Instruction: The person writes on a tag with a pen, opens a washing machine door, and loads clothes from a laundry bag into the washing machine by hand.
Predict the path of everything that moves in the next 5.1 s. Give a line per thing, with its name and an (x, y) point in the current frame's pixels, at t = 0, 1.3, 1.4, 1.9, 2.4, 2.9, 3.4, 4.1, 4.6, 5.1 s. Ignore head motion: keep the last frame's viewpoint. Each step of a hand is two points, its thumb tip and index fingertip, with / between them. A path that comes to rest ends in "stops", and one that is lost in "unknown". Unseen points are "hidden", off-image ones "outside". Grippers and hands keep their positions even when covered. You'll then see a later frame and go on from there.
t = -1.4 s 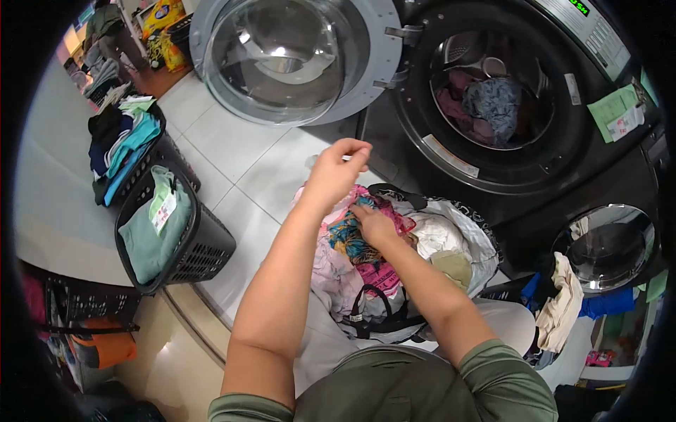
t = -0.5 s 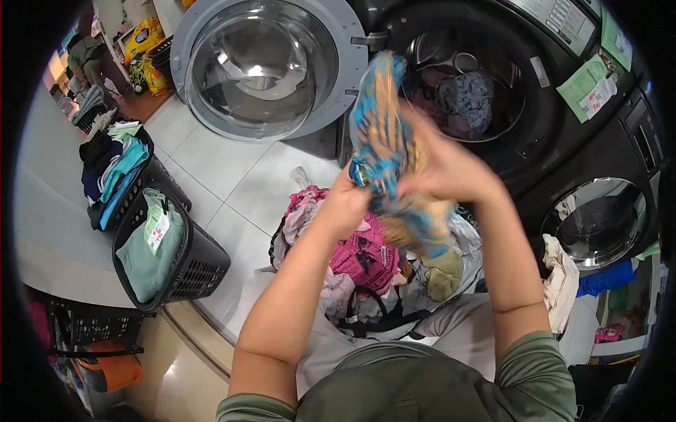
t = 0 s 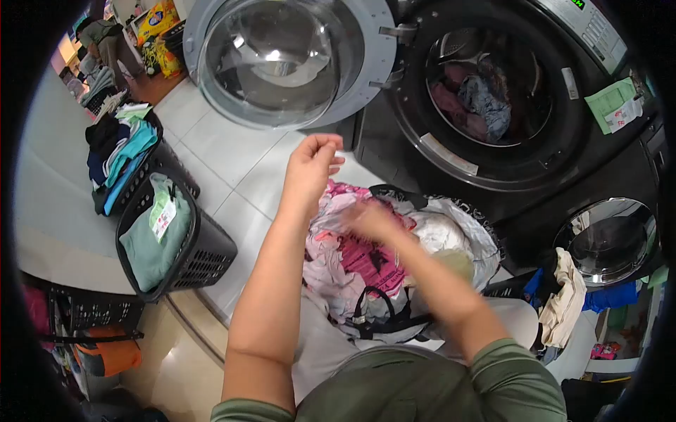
hot pink printed garment: (371, 256) (365, 230) (362, 230) (354, 149) (508, 92) (508, 92) (508, 92) (508, 92) hidden hidden
red floral garment: hidden hidden (304, 249) (304, 249) (304, 249) (331, 217) (449, 130) (481, 66) stops
dark purple garment: hidden (360, 256) (360, 256) (360, 256) (360, 256) (360, 256) (360, 256) (360, 256) (414, 167) (468, 112)
left hand: (333, 145)/(338, 143) (328, 147)/(333, 143) (329, 152)/(334, 149) (361, 146)/(367, 136) (340, 144)/(345, 143) (329, 139)/(334, 142) (421, 202)/(414, 169) (353, 147)/(357, 142) (386, 193)/(382, 157) (350, 159)/(346, 152)
right hand: (350, 219)/(354, 211) (317, 232)/(334, 211) (317, 234)/(325, 225) (375, 204)/(371, 141) (422, 159)/(421, 156) (364, 212)/(365, 205) outside (418, 169)/(422, 163) (438, 122)/(435, 105) (490, 124)/(486, 118)

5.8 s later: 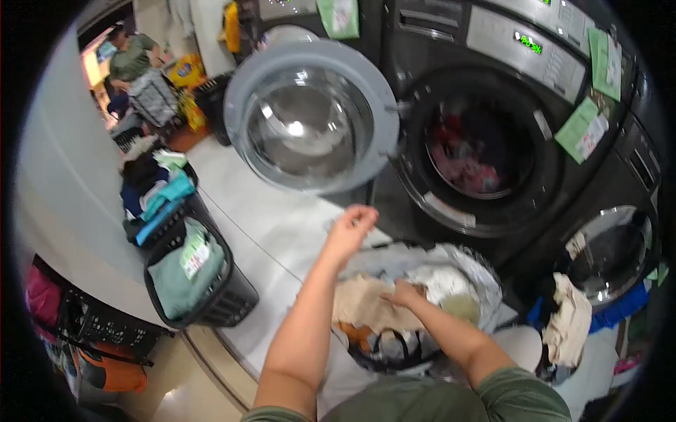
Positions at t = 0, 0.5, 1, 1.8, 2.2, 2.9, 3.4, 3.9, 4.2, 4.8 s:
beige garment: (372, 303) (410, 252) (420, 226) (470, 177) stops
light gray garment: (393, 250) (393, 250) (393, 250) (388, 263) (395, 233) (464, 176) hidden hidden hidden hidden
lilac pink garment: hidden hidden (364, 288) (364, 288) (364, 288) (361, 298) (434, 198) (482, 153) stops
orange garment: (356, 334) (356, 334) (356, 334) (356, 334) (356, 334) (356, 334) (356, 334) (355, 311) (385, 264) (385, 252)
left hand: (373, 216)/(375, 217) (397, 258)/(397, 233) (369, 211)/(375, 206) (395, 244)/(389, 223) (401, 234)/(400, 224) (367, 215)/(369, 216) (366, 220)/(361, 208) (368, 220)/(366, 216) (386, 267)/(383, 243) (389, 208)/(398, 203)
right hand: (381, 298)/(392, 292) (433, 176)/(429, 171) (449, 181)/(446, 175) (423, 225)/(422, 222) (398, 261)/(401, 228) (380, 304)/(387, 293) (473, 177)/(472, 176) (370, 306)/(371, 295) (404, 224)/(401, 219) (375, 287)/(377, 250)

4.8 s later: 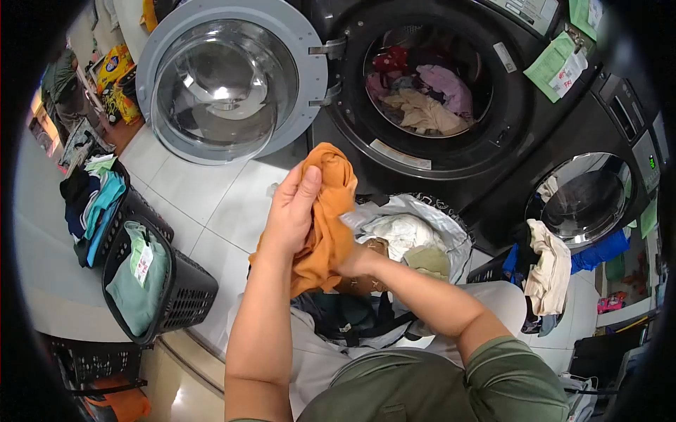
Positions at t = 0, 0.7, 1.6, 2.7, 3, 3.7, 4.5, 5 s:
orange garment: (320, 222) (401, 119) stops
brown printed garment: (364, 272) (347, 264) (437, 124) stops
dark teal garment: (343, 309) (343, 309) (343, 309) (368, 196) (426, 76) (426, 76) hidden hidden
slate purple garment: (303, 306) (303, 306) (303, 306) (303, 306) (303, 306) (340, 213) (416, 98) (416, 98)
light olive green cloth: (427, 263) (427, 263) (427, 263) (427, 263) (427, 263) (427, 263) (427, 272) (374, 219)
left hand: (310, 168)/(324, 159) (290, 170)/(293, 169) (297, 176)/(300, 172) (317, 190)/(321, 183) (288, 178)/(294, 175) (336, 202)/(338, 191) (316, 192)/(317, 190) (354, 212)/(356, 194)
right hand: (322, 260)/(316, 216) (342, 282)/(348, 278) (331, 251)/(338, 250) (393, 152)/(395, 153) (347, 229)/(349, 221) (358, 244)/(352, 193) (426, 265)/(428, 249) (385, 214)/(378, 193)

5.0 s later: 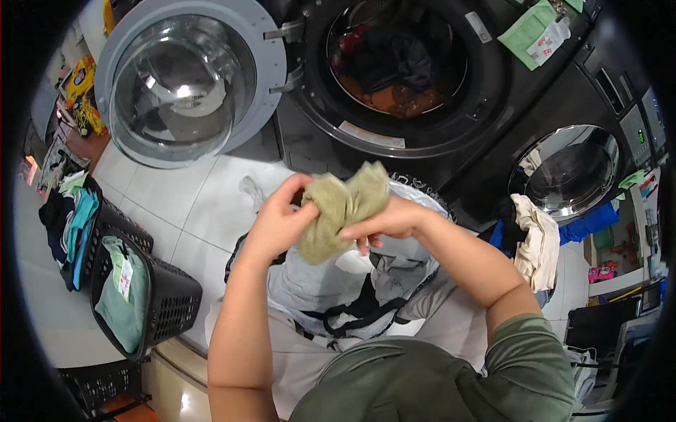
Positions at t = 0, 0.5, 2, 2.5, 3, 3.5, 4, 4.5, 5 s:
gray garment: (397, 277) (392, 263) (379, 57) stops
white towel: (359, 225) (359, 225) (377, 220) (352, 135) (374, 31) (374, 31) (374, 31) (374, 31) hidden
light blue cloth: hidden hidden hidden (398, 222) (398, 222) (364, 208) (398, 66) hidden hidden
white garment: hidden hidden hidden hidden (366, 222) (366, 222) (366, 222) (367, 223) (350, 121)
left hand: (318, 203)/(319, 184) (281, 186)/(281, 179) (270, 181)/(269, 178) (343, 211)/(324, 178) (305, 210)/(298, 182) (312, 213)/(309, 192) (306, 199)/(296, 180) (294, 199)/(285, 181) (337, 201)/(315, 170)
right hand: (351, 203)/(344, 180) (395, 255)/(397, 230) (388, 239)/(400, 242) (405, 98)/(411, 37) (412, 70)/(415, 72) (376, 216)/(382, 207) (431, 57)/(436, 55) (387, 217)/(387, 212) (391, 79)/(403, 78)

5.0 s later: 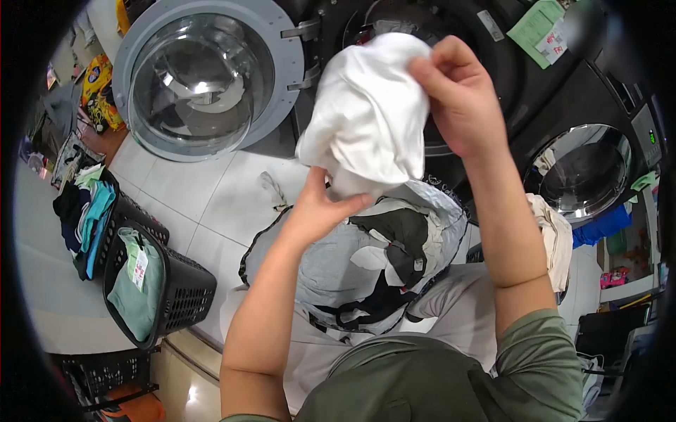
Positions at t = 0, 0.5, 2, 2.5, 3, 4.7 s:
white garment: (368, 114) (376, 103) (388, 41) stops
dark olive garment: (399, 234) (399, 234) (386, 227) (477, 273) hidden (426, 244)
long cream garment: (435, 234) (435, 234) (435, 234) (420, 247) (387, 273) (594, 118)
left hand: (354, 193)/(333, 164) (305, 181)/(287, 161) (307, 180)/(305, 170) (345, 190)/(340, 174) (323, 173)/(323, 172) (350, 221)/(376, 219)
right hand: (406, 75)/(417, 74) (413, 69)/(416, 67) (397, 235)/(401, 235) (489, 125)/(490, 141) (458, 80)/(468, 95) unknown

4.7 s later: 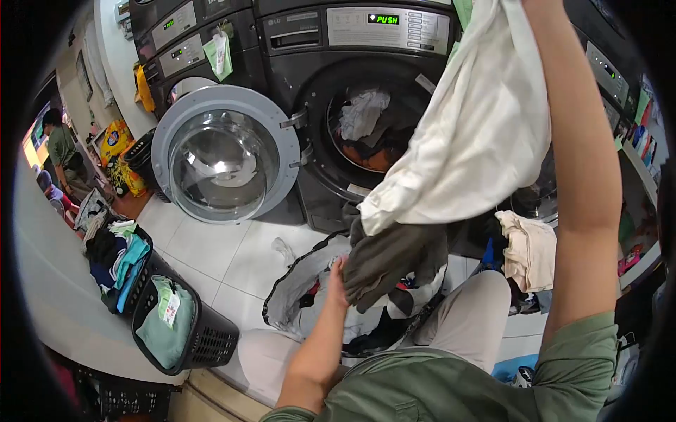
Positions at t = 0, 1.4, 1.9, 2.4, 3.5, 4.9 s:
dark olive garment: (391, 258) (332, 315) (344, 310) (375, 309) (311, 300) (299, 231)
long cream garment: (475, 132) (568, 183) (575, 254) (568, 238) (406, 116) (337, 127)
left hand: (342, 257)/(361, 254) (273, 305)/(275, 307) (281, 297)/(281, 300) (391, 288)/(393, 278) (403, 171)/(408, 161) (246, 215)/(250, 212)
right hand: outside (623, 142)/(618, 145) (644, 191)/(642, 192) (650, 213)/(648, 212) (418, 42)/(419, 55) (348, 185)/(347, 183)

